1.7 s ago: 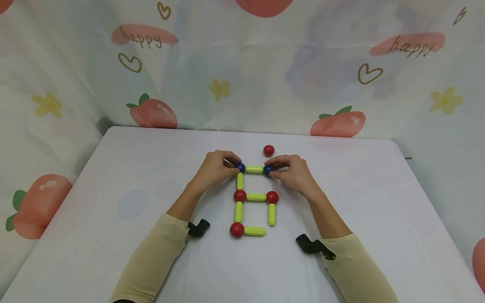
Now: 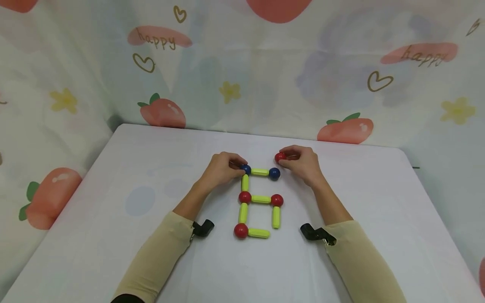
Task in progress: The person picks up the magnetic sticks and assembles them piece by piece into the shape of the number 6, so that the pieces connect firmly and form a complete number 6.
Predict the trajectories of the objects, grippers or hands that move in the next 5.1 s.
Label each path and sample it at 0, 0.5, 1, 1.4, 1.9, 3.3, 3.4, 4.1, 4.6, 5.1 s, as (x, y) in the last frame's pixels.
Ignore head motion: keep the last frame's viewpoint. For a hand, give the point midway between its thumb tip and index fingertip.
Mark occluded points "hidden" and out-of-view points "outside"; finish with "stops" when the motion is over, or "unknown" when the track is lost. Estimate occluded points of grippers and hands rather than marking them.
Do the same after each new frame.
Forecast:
red magnetic ball: (280, 158) (287, 170) (286, 192) (281, 213) (276, 230) (276, 234) stops
left hand: (254, 168) (255, 168) (255, 169) (254, 169) (254, 169) (254, 227) (254, 228) stops
right hand: (289, 156) (295, 169) (294, 189) (287, 213) (284, 229) (283, 233) (283, 233) (283, 233) (287, 205) (283, 198)

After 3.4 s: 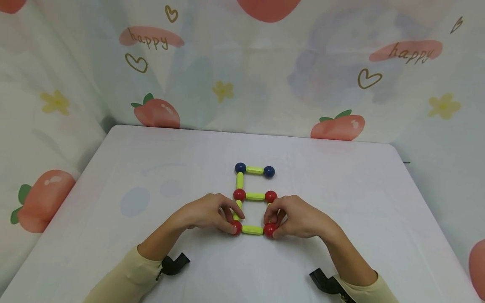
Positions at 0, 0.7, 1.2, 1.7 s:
right hand: (277, 229) (278, 229) (282, 202) (278, 196)

